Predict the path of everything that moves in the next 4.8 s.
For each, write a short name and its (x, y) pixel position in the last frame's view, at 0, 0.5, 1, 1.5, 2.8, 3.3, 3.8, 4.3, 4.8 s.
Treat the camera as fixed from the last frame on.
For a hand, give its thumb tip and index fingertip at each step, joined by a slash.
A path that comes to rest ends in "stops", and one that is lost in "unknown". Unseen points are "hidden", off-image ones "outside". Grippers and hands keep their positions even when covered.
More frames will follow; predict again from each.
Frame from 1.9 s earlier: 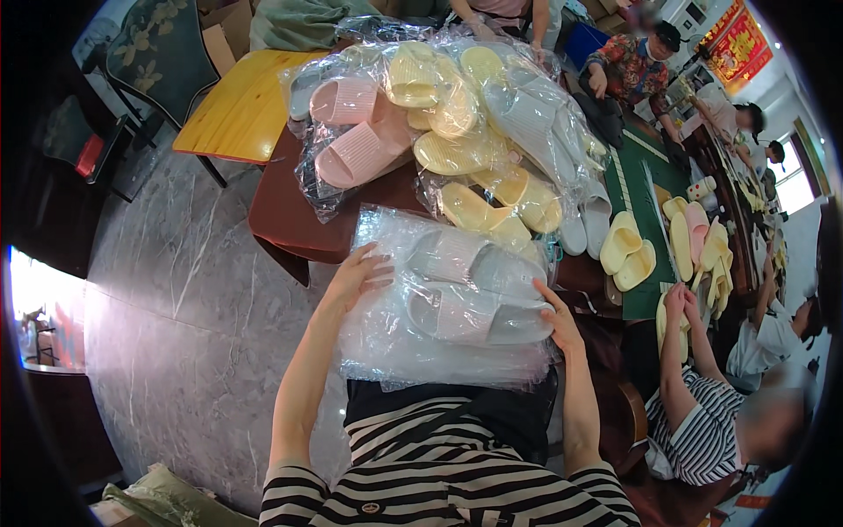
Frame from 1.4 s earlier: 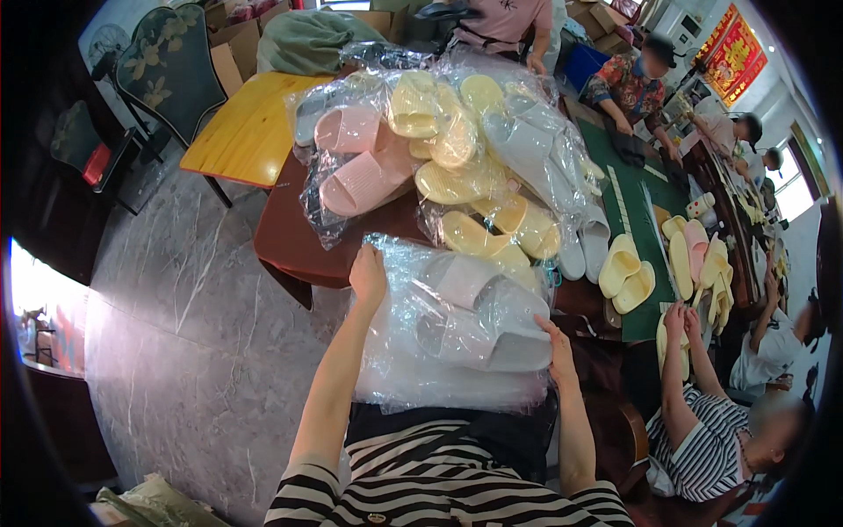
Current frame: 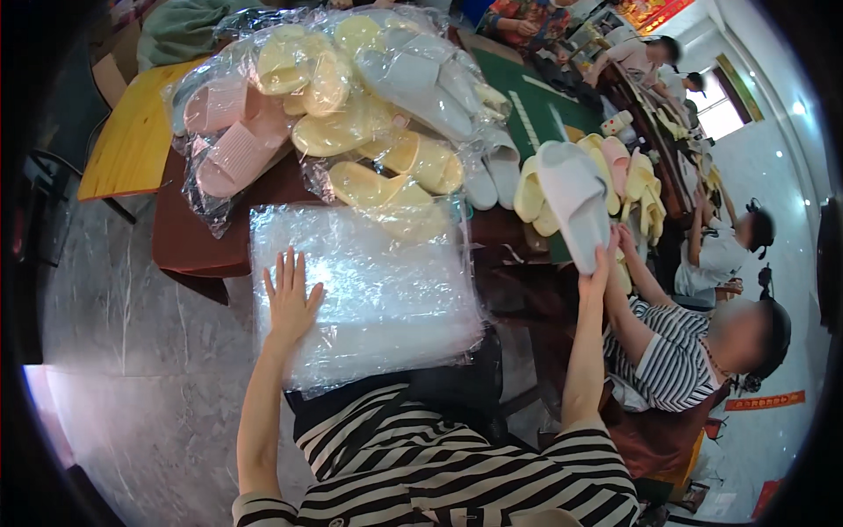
pair of grey slippers: (574, 198) (554, 175) stops
left hand: (318, 286)/(298, 255) (309, 286)/(303, 257) (394, 524)/outside outside (303, 374)/(279, 365) (299, 371)/(289, 352) (265, 355)/(267, 350) (336, 266)/(329, 249) (344, 272)/(332, 240)
right hand: (598, 245)/(597, 235) (565, 204)/(578, 203) (367, 353)/(343, 333) (373, 351)/(344, 323) (409, 337)/(391, 306) (388, 340)/(371, 324) (393, 345)/(373, 334) (382, 365)/(369, 341) (458, 193)/(466, 187)

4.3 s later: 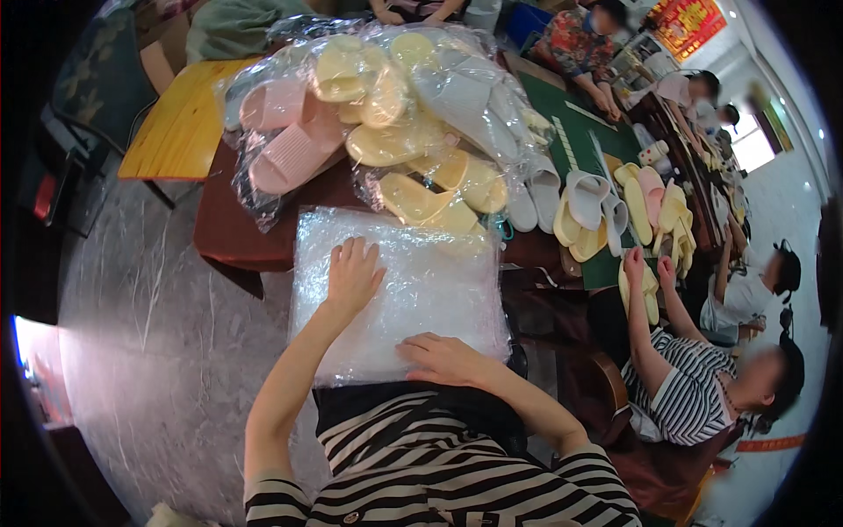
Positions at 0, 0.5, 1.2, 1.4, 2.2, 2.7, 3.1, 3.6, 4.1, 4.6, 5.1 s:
yellow slipper: (468, 178) (468, 178) (533, 134) (585, 128) (403, 241) (408, 252) (403, 253) (403, 252) (405, 258) (499, 259) (474, 186)
yellow slipper: (428, 208) (428, 208) (544, 186) (583, 167) (388, 295) (403, 307) (403, 307) (402, 309) (401, 314) (486, 319) (447, 279)
clear plastic bag: (443, 194) (440, 195) (535, 160) (583, 144) (394, 268) (401, 280) (394, 281) (395, 281) (396, 286) (388, 288) (398, 287)
left hand: (378, 273)/(373, 256) (385, 280)/(376, 248) (385, 279)/(383, 247) (386, 275)/(383, 243) (319, 254)/(327, 247) (322, 288)/(322, 265) (316, 296)/(315, 277) (336, 258)/(328, 231) (348, 263)/(333, 233) (359, 271)/(347, 237) (347, 267)/(344, 247)
right hand: (413, 372)/(403, 348) (499, 214)/(507, 209) (583, 120)/(587, 113) (627, 100)/(621, 83) (467, 255)/(468, 247) (488, 270)/(475, 266) (449, 277)/(455, 246) (446, 274)/(465, 241) (450, 295)/(453, 252) (536, 322)/(540, 304) (518, 294)/(524, 272)

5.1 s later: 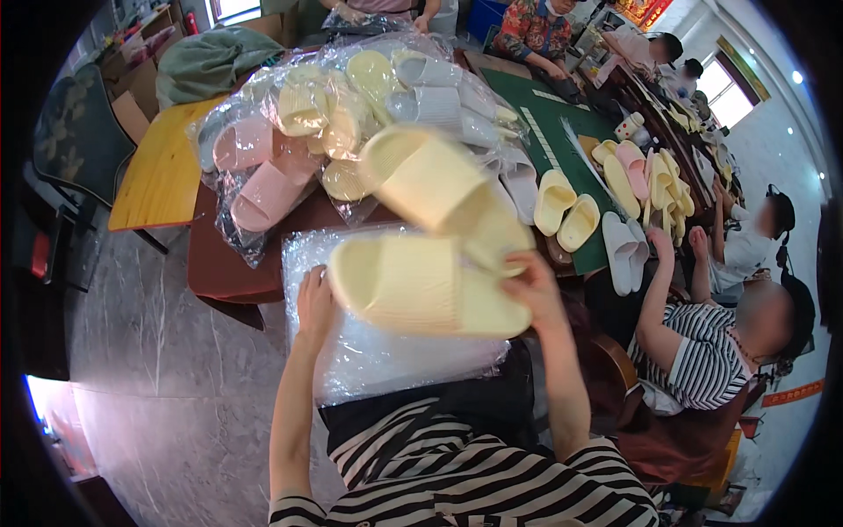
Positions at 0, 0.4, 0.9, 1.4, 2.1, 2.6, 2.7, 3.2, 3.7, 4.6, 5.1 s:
yellow slipper: (441, 191) (393, 259) stops
yellow slipper: (428, 286) (398, 316) stops
teal-handled scissors: (473, 221) (473, 221) (479, 225) (450, 292) (427, 270) (471, 217) stops
left hand: (337, 288)/(332, 269) (328, 290)/(333, 273) (373, 282)/(367, 272) (372, 276)/(370, 276) (374, 280)/(371, 278) (286, 272)/(288, 268) (289, 268)/(292, 263) (392, 276)/(397, 252) stops
right hand: (504, 290)/(508, 268) (487, 236)/(483, 226) (483, 231)/(483, 210) (463, 305)/(452, 271) (443, 282)/(428, 257) (475, 222)/(471, 203) (470, 220)/(465, 202) (451, 276)/(451, 273) (444, 274)/(445, 273) (472, 256)/(472, 255) (488, 242)/(494, 240)

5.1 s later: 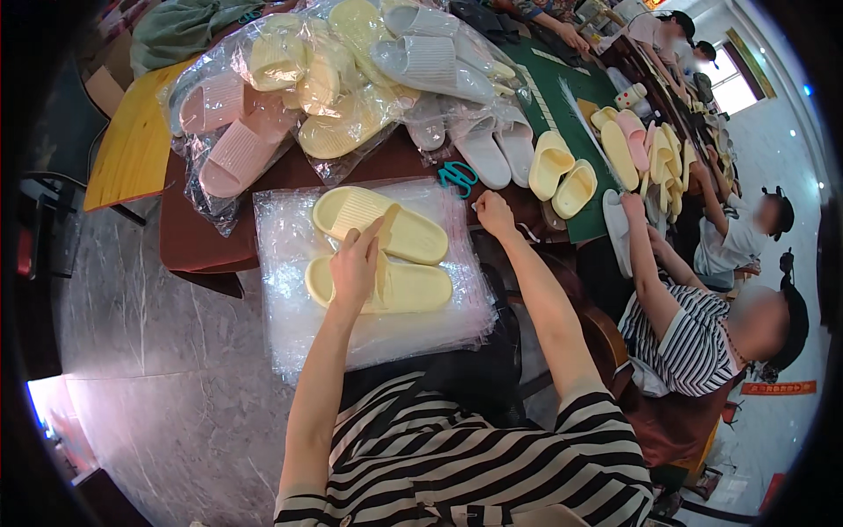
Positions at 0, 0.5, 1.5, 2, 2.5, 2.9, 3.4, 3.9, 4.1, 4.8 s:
yellow slipper: (381, 224) (386, 222) (384, 224) (372, 216) (457, 289) (410, 279) (436, 261) (571, 143) (549, 111) (549, 111)
yellow slipper: (383, 285) (383, 285) (377, 284) (368, 282) (375, 278) (366, 279) (402, 238) (554, 152) (544, 121) (544, 121)
left hand: (375, 241)/(380, 221) (376, 224)/(378, 202) (314, 272)/(316, 257) (332, 288)/(322, 267) (316, 281)/(305, 258) (312, 275)/(309, 252) (304, 264)/(304, 250) (315, 276)/(312, 257) (324, 287)/(320, 263) (327, 266)/(310, 237)
right hand: (478, 203)/(484, 201) (401, 279)/(394, 258) (514, 295)/(512, 287) (369, 229)/(368, 234) (467, 299)/(489, 276) (415, 301)/(430, 272) (451, 274)/(472, 262) (564, 150)/(578, 147) (469, 182)/(468, 165) (370, 151)/(374, 127)

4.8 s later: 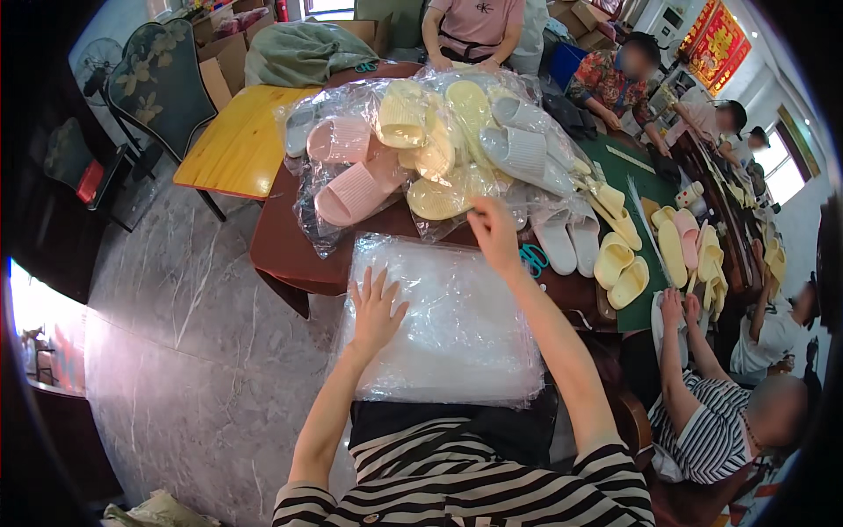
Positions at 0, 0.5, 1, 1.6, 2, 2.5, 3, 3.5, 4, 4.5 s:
pair of yellow slippers: (416, 128) (415, 135) (423, 267) (438, 308) (449, 312) (451, 320) (439, 317) (431, 323) (483, 317) (505, 331)
clear plastic bag: (419, 124) (415, 132) (407, 276) (415, 311) (422, 317) (429, 324) (423, 322) (417, 320) (446, 312) (436, 305)
left hand: (405, 310)/(397, 282) (414, 307)/(411, 286) (383, 274)/(417, 263) (363, 288)/(406, 291) (387, 301)/(426, 298) (358, 269)/(396, 275) (354, 312)/(358, 286) (344, 311)/(351, 286) (388, 283)/(404, 269) (387, 264)/(391, 266)
right hand: (468, 221)/(473, 202) (442, 165)/(451, 134) (391, 397)/(364, 366) (501, 241)/(494, 232) (526, 284)/(513, 279) (538, 302)/(519, 300) (511, 278)/(498, 277) (497, 298)/(479, 305) (547, 338)/(534, 326) (563, 349)/(548, 342)

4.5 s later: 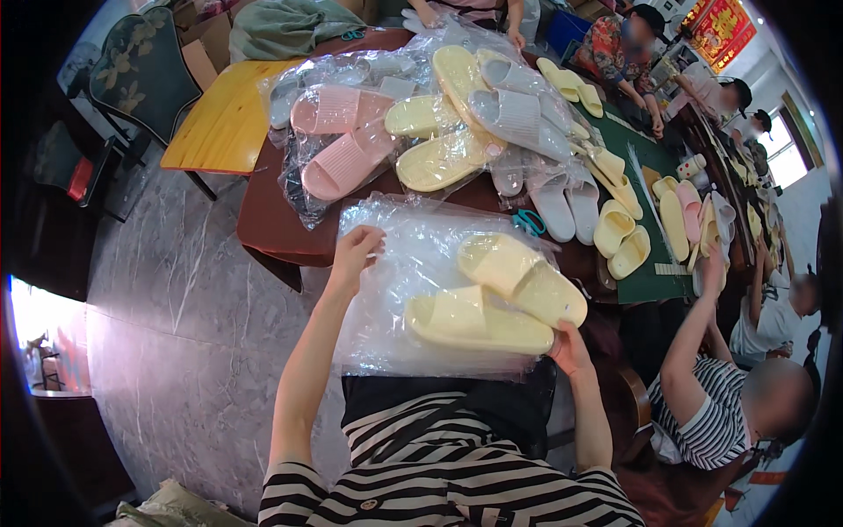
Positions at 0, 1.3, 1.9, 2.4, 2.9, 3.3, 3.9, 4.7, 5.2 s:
pair of yellow slippers: (501, 300) (528, 272) (565, 235) (502, 240) (490, 242) (496, 243) (501, 258) (490, 285) (493, 284)
clear plastic bag: (428, 274) (419, 268) (423, 267) (427, 283) (427, 283) (427, 283) (426, 280) (438, 306) (438, 306)
left hand: (376, 233)/(380, 235) (352, 287)/(341, 262) (364, 267)/(352, 241) (355, 281)/(359, 256) (357, 278)/(360, 268) (341, 287)/(344, 274) (374, 246)/(372, 215) (367, 278)/(366, 257) (390, 288)/(389, 268)
right hand: (561, 320)/(546, 312) (586, 302)/(561, 302) (616, 309)/(608, 282) (548, 286)/(534, 274) (524, 295)/(518, 280) (537, 292)/(527, 280) (541, 304)/(534, 287) (542, 309)/(528, 301) (554, 300)/(542, 290)

